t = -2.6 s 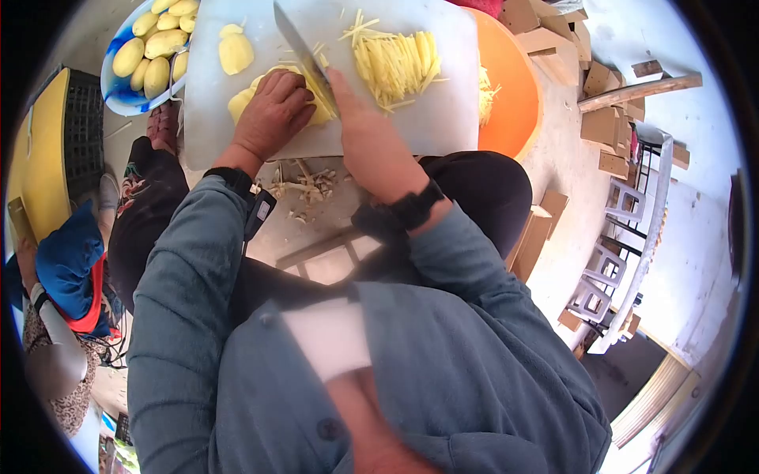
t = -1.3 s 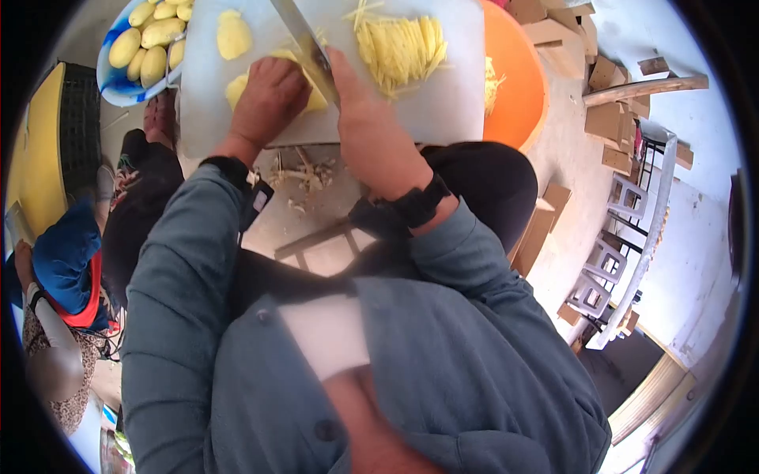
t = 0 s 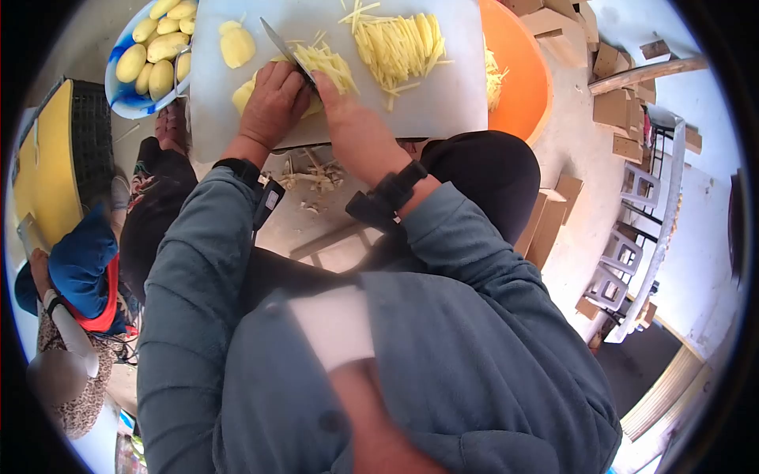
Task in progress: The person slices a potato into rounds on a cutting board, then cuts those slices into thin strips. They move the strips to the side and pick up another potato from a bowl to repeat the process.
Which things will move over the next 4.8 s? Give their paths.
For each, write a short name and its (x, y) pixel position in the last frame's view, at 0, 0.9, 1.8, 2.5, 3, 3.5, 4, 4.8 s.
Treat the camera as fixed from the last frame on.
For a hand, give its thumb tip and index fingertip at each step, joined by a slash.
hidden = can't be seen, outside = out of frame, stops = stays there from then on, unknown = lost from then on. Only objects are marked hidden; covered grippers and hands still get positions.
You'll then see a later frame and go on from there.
steel cleaver: (288, 55) (292, 53) (279, 44) (272, 46) (272, 56) (269, 56) (278, 54) (287, 45)
left hand: (306, 89)/(304, 82) (300, 100)/(305, 84) (298, 97)/(300, 82) (296, 101)/(295, 88) stops
right hand: (338, 122)/(324, 74) (338, 116)/(325, 77) (333, 117)/(314, 69) (329, 123)/(309, 71) (332, 124)/(310, 77) (328, 126)/(311, 82) (323, 114)/(310, 75) (341, 115)/(329, 74)

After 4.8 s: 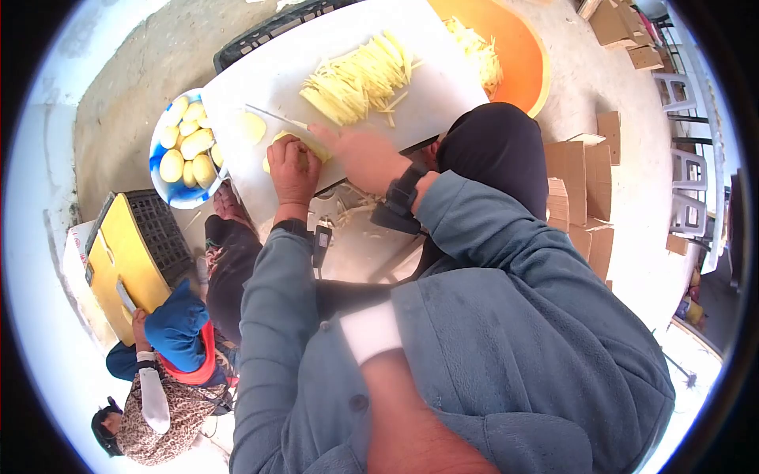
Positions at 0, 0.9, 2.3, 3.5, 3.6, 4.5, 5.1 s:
steel cleaver: (277, 117) (311, 98) (302, 97) (270, 128) (262, 129) (275, 129) (274, 135)
rounded potato end piece: (250, 127) (250, 128) (247, 110) stops
left hand: (308, 152)/(304, 148) (267, 134)/(238, 128) (327, 161)/(302, 136) (305, 156)/(299, 146) stops
right hand: (344, 151)/(319, 125) (357, 129)/(343, 110) (354, 134)/(340, 113) (350, 164)/(315, 139) (339, 168)/(306, 140) (338, 160)/(313, 139) (341, 165)/(313, 143)

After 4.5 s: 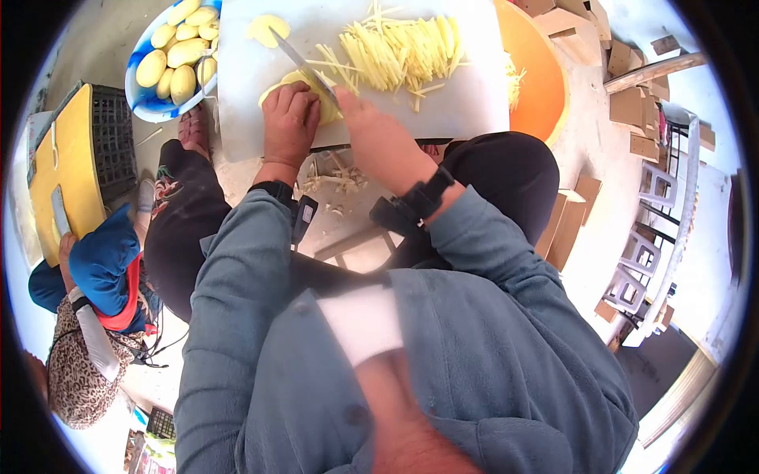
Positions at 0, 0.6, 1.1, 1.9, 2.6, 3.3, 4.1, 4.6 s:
steel cleaver: (302, 64) (297, 70) (292, 62) (290, 73) (300, 77) (285, 68) (276, 71) (282, 72)
stack of potato slices: (299, 97) (295, 101) (297, 99) (289, 101) (296, 108) (294, 108) (290, 108) (283, 104)
left hand: (316, 103)/(314, 96) (315, 103)/(311, 98) (313, 103)/(311, 99) (311, 103)/(308, 97) (302, 114)/(296, 102) stops
right hand: (358, 127)/(342, 93) (357, 133)/(338, 97) (353, 132)/(338, 93) (348, 133)/(335, 105) (349, 127)/(339, 104) (344, 129)/(332, 108) (337, 128)/(326, 105) (338, 129)/(325, 102)

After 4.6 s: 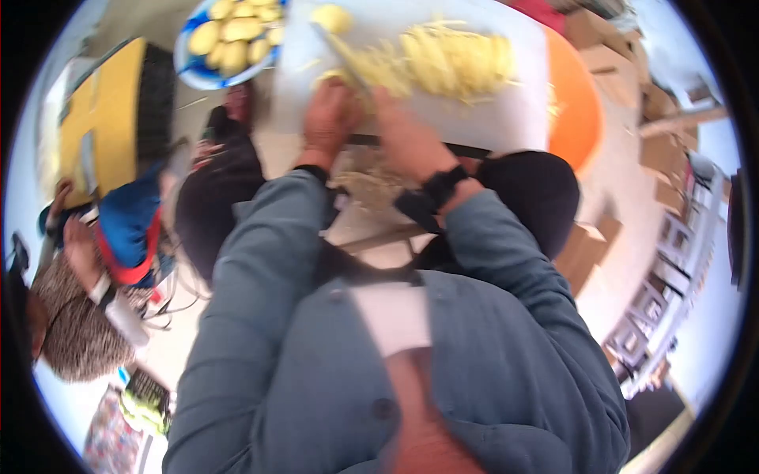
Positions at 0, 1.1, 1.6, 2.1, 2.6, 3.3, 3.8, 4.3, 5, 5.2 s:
steel cleaver: (344, 60) (345, 65) (343, 65) (344, 65) (343, 65) (343, 65) (346, 65) (354, 63) (360, 64) (361, 66)
right hand: (388, 125)/(380, 97) (390, 118)/(381, 85) (389, 117)/(379, 89) (390, 119)/(382, 89) (388, 118)/(379, 87) (385, 118)/(379, 84) (385, 116)/(380, 83) (389, 115)/(386, 84) (394, 115)/(394, 81) (395, 118)/(395, 84)

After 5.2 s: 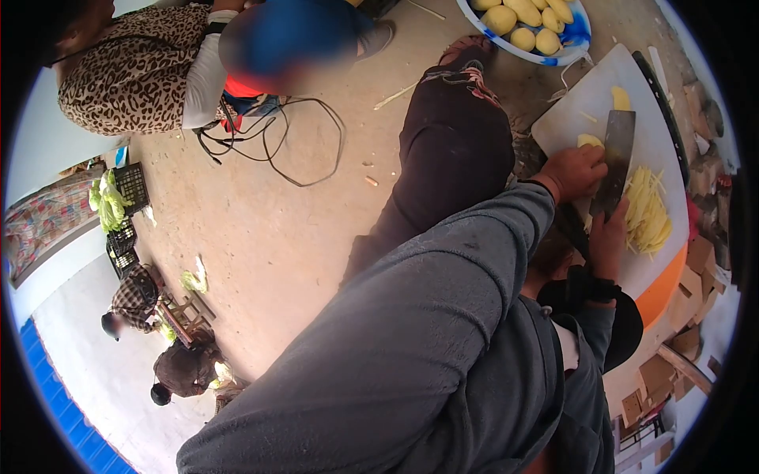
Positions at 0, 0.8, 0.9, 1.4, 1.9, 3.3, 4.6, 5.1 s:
steel cleaver: (617, 159) (619, 150) (624, 152) (630, 168) (633, 167) (635, 169) (624, 152) (631, 160)
stack of potato slices: (591, 148) (600, 156) stops
right hand: (603, 212)/(621, 193) (605, 213)/(615, 195) (608, 215)/(617, 199) (611, 220)/(620, 208) (613, 231)/(626, 211) (609, 218)/(619, 206) (603, 218)/(614, 202) (609, 225)/(620, 211)

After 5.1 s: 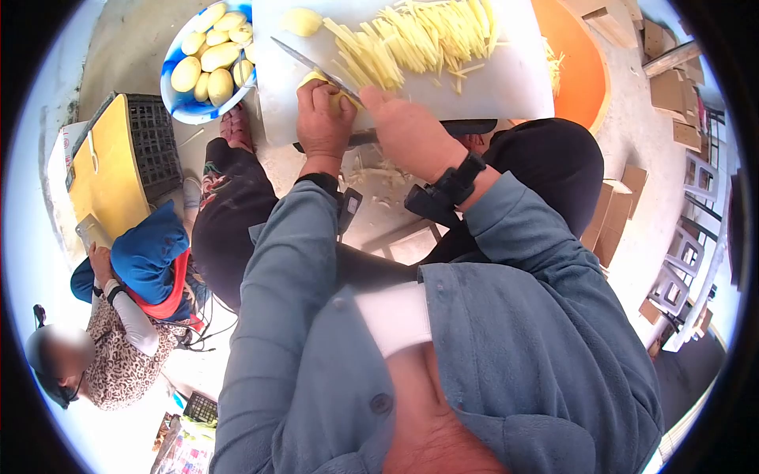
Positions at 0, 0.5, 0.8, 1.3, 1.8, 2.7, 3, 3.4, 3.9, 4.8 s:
steel cleaver: (315, 69) (309, 71) (334, 58) (311, 71) (308, 69) (310, 72) (303, 73) (302, 73) (312, 68) (304, 74)
right hand: (384, 123)/(372, 102) (366, 117)/(363, 106) (379, 107)/(374, 93) (383, 122)/(370, 104) (365, 115)/(362, 104) (377, 120)/(369, 106) (366, 120)/(364, 108) (369, 118)/(359, 103) (377, 116)/(368, 101) (366, 112)/(363, 104)

